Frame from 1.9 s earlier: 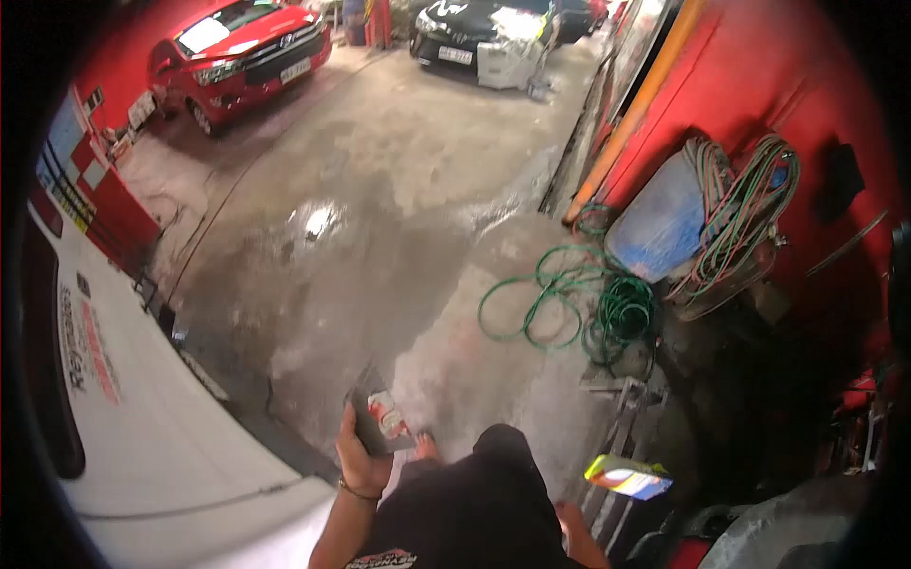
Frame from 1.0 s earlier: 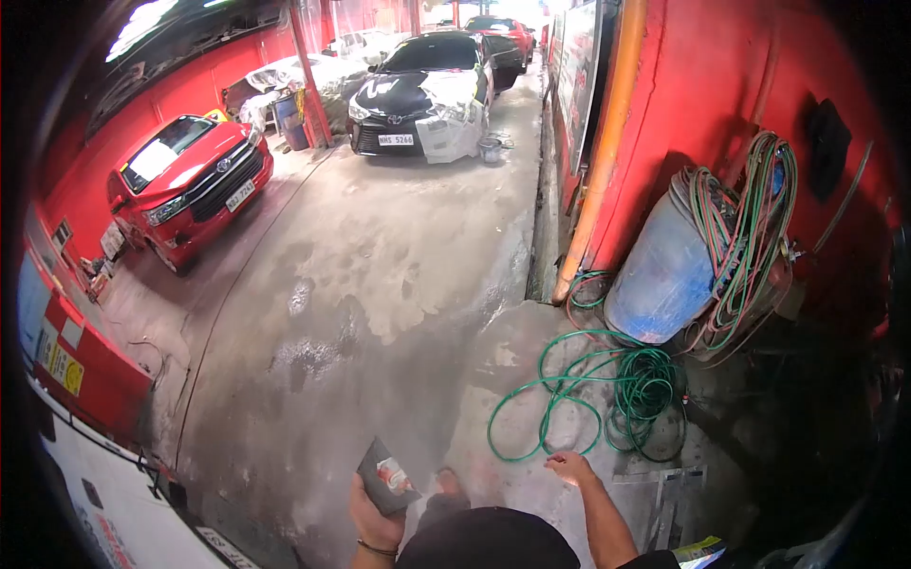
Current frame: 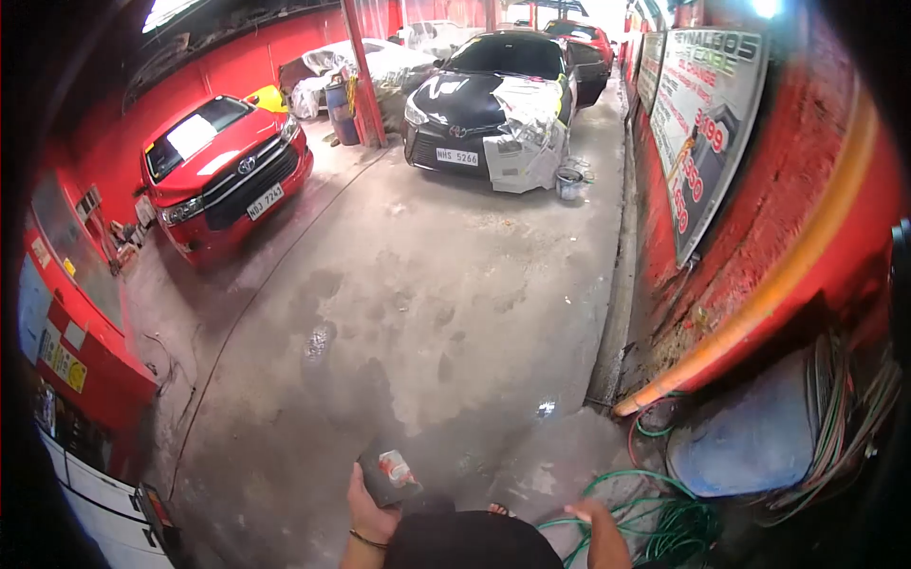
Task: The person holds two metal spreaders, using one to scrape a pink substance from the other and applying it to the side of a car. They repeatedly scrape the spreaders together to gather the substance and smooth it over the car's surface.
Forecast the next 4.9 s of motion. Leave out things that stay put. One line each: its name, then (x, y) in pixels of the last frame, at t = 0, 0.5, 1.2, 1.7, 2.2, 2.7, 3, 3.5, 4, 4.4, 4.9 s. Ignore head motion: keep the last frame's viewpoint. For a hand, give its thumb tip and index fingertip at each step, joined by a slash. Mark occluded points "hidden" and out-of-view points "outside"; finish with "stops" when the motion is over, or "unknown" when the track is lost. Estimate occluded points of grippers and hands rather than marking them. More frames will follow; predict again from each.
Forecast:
large metal spreader with putty: (390, 475) (420, 255) (520, 167) (548, 121) (581, 115) (594, 105) (601, 95) (622, 95) (625, 89) (619, 83) (594, 78)
small metal spreader: hidden hidden hidden hidden hidden hidden (642, 146) (633, 113) (630, 96) (624, 83) (598, 77)
left hand: (355, 466)/(381, 456) (399, 246)/(420, 246) (508, 158)/(524, 165) (538, 117)/(551, 118) (572, 109)/(580, 113) (586, 99)/(593, 103) (594, 91)/(601, 94) (615, 89)/(621, 95) (619, 83)/(623, 88) (612, 80)/(618, 84) (588, 75)/(590, 77)
right hand: (561, 510)/(572, 509) (548, 413)/(553, 412) (589, 293)/(590, 298) (600, 229)/(602, 238) (605, 203)/(604, 211) (636, 135)/(637, 137) (647, 144)/(643, 144) (640, 112)/(635, 111) (631, 96)/(627, 96) (631, 101)/(629, 106) (623, 80)/(619, 82)

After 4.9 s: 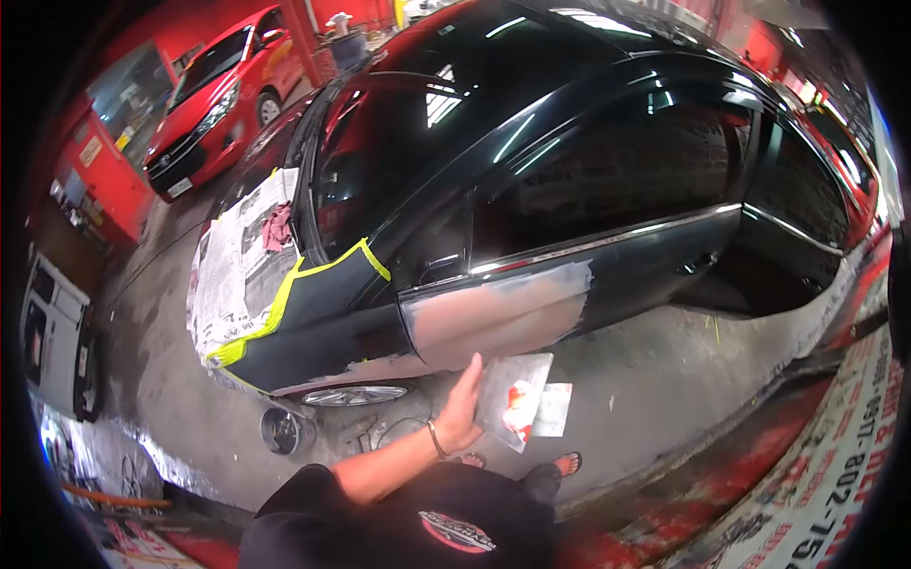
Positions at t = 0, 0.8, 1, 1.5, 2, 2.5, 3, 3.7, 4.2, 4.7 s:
large metal spreader with putty: (512, 398) (716, 315) (736, 278) (765, 250) (781, 279) (784, 274) (772, 274) (709, 321) (639, 456) (412, 482)
small metal spreader: (551, 410) (733, 331) (751, 293) (777, 265) (790, 293) (795, 289) (784, 292) (721, 308) (659, 420) (448, 466)
left hand: (479, 354)/(521, 362) (702, 281)/(713, 295) (725, 251)/(735, 264) (753, 225)/(765, 236) (775, 255)/(781, 268) (780, 249)/(782, 257) (766, 251)/(770, 261) (698, 325)/(693, 303) (602, 492)/(624, 444) (402, 504)/(387, 490)
right hand: (665, 541)/(638, 521) (734, 450)/(725, 448) (746, 435)/(737, 434) (765, 398)/(757, 397) (776, 366)/(767, 364) (777, 341)/(767, 341) (767, 328)/(756, 330) (735, 371)/(726, 380) (675, 417)/(678, 427) (591, 485)/(587, 472)

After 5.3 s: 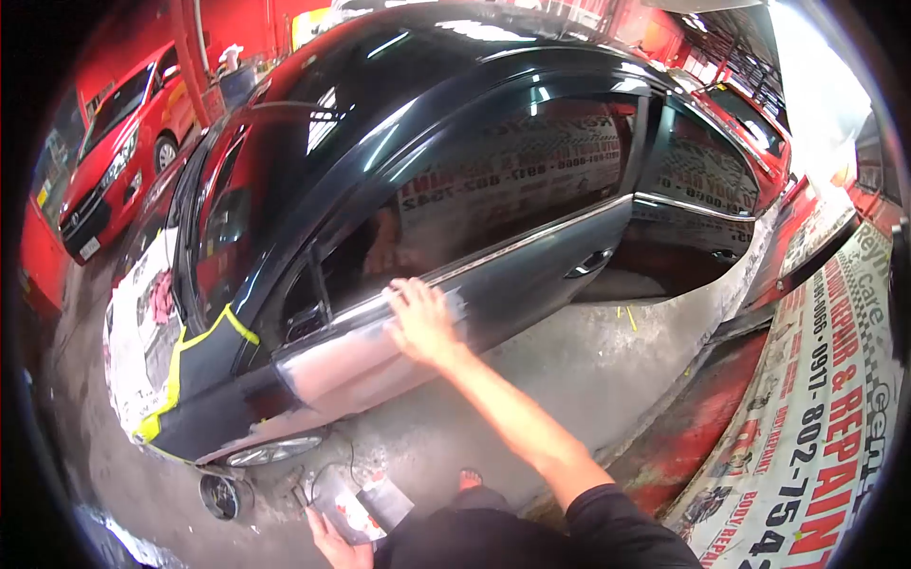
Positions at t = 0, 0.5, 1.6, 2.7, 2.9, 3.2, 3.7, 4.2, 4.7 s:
large metal spreader with putty: (342, 506) (337, 532) (356, 472) (355, 463) (340, 473) (342, 478) (353, 459) (371, 462) (332, 482)
small metal spreader: (386, 504) (363, 525) (375, 468) (379, 462) (362, 468) (361, 471) (375, 451) (411, 425) (414, 381)
left hand: (304, 512)/(329, 495) (304, 527)/(327, 516) (329, 469)/(348, 459) (330, 450)/(356, 449) (315, 467)/(337, 462) (321, 475)/(341, 470) (325, 457)/(346, 448) (341, 454)/(365, 446) (309, 478)/(326, 470)
right hand: (390, 327)/(390, 293) (381, 309)/(377, 296) (377, 329)/(388, 303) (408, 419)/(417, 402) (386, 407)/(406, 387) (381, 415)/(399, 394) (394, 443)/(387, 439) (409, 431)/(410, 429) (414, 387)/(414, 381)

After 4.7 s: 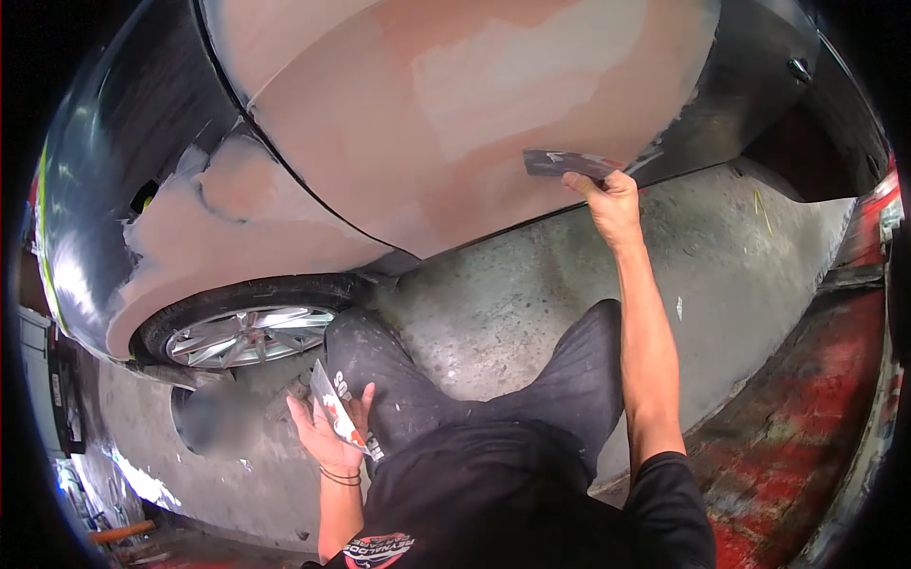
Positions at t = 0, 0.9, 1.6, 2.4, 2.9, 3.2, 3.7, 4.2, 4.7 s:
large metal spreader with putty: (336, 408) (348, 403) (349, 402) (348, 401) (386, 371) (434, 345) (450, 325) (449, 318) (360, 320)
small metal spreader: (569, 165) (567, 165) (542, 177) (578, 247) (600, 300) (597, 318) (542, 305) (476, 341) (458, 383)
left hand: (286, 395)/(325, 378) (301, 391)/(341, 376) (304, 389)/(346, 376) (303, 389)/(344, 373) (330, 358)/(376, 346) (390, 334)/(426, 317) (416, 312)/(431, 294) (434, 319)/(434, 292) (339, 326)/(337, 300)
right hand: (567, 178)/(568, 167) (565, 173)/(565, 162) (550, 188)/(550, 173) (554, 308)/(543, 296) (614, 309)/(609, 287) (595, 333)/(601, 286) (565, 305)/(544, 277) (465, 374)/(454, 342) (459, 423)/(442, 394)

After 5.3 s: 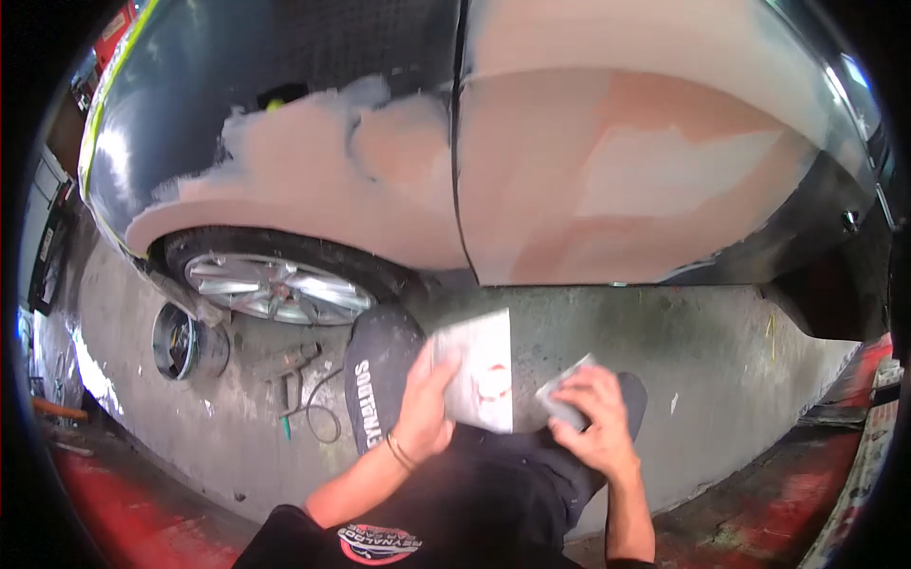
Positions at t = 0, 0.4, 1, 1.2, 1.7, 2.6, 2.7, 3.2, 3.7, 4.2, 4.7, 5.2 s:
large metal spreader with putty: (474, 370) (464, 339) (458, 336) (457, 351) (472, 373) (458, 386) (478, 390) (433, 333) (455, 380) (457, 367) (451, 368) (484, 360)
small metal spreader: (569, 394) (565, 351) (499, 365) (484, 395) (513, 361) (538, 395) (534, 380) (493, 411) (538, 381) (493, 392) (534, 377) (506, 392)
left hand: (458, 355)/(463, 332) (446, 325)/(452, 307) (443, 330)/(448, 314) (438, 341)/(452, 330) (458, 356)/(463, 337) (443, 370)/(450, 354) (467, 375)/(469, 358) (409, 324)/(412, 309) (442, 365)/(449, 351) (444, 353)/(451, 342) (435, 352)/(442, 336) (475, 350)/(475, 333)
right hand: (558, 425)/(558, 397) (549, 399)/(549, 363) (494, 400)/(486, 375) (476, 430)/(465, 405) (507, 401)/(494, 373) (528, 428)/(518, 403) (523, 417)/(515, 390) (482, 450)/(474, 422) (528, 417)/(523, 395) (492, 425)/(481, 402) (529, 405)/(519, 380) (497, 422)/(489, 400)

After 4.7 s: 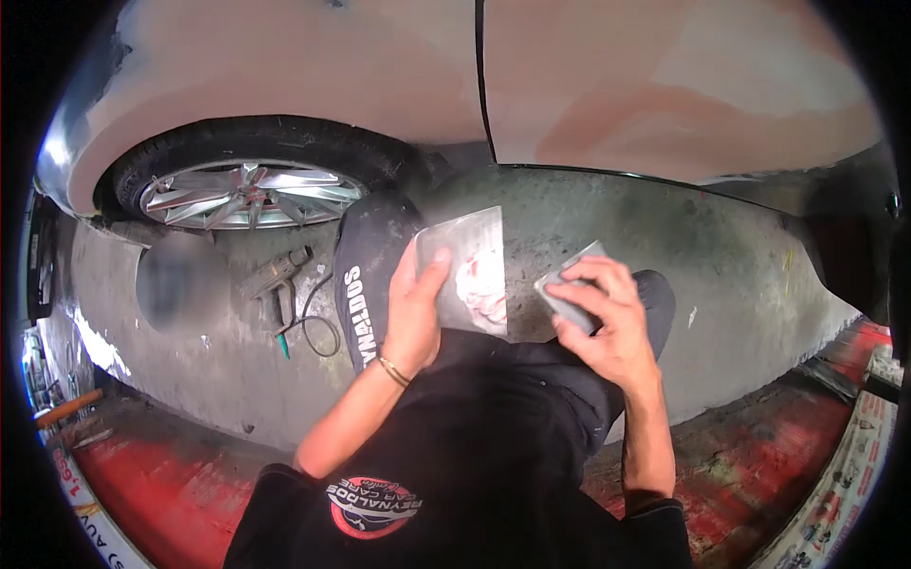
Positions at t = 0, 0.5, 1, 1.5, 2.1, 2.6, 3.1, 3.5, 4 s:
large metal spreader with putty: (464, 273) (510, 264) (498, 285) (480, 284) (450, 254) (490, 281) (472, 235) (478, 286) (482, 282)
small metal spreader: (572, 287) (538, 308) (541, 330) (532, 315) (494, 312) (542, 278) (532, 315) (535, 324) (545, 312)
left hand: (443, 252)/(450, 230) (498, 251)/(497, 227) (483, 265)/(491, 251) (464, 259)/(468, 243) (432, 242)/(443, 224) (475, 262)/(477, 241) (454, 215)/(454, 198) (456, 260)/(466, 245) (470, 256)/(474, 239)
right hand: (564, 324)/(554, 292) (525, 346)/(516, 320) (525, 369)/(527, 334) (524, 349)/(515, 322) (491, 367)/(479, 335) (535, 316)/(523, 284) (520, 356)/(508, 327) (525, 357)/(519, 321) (535, 344)/(533, 315)

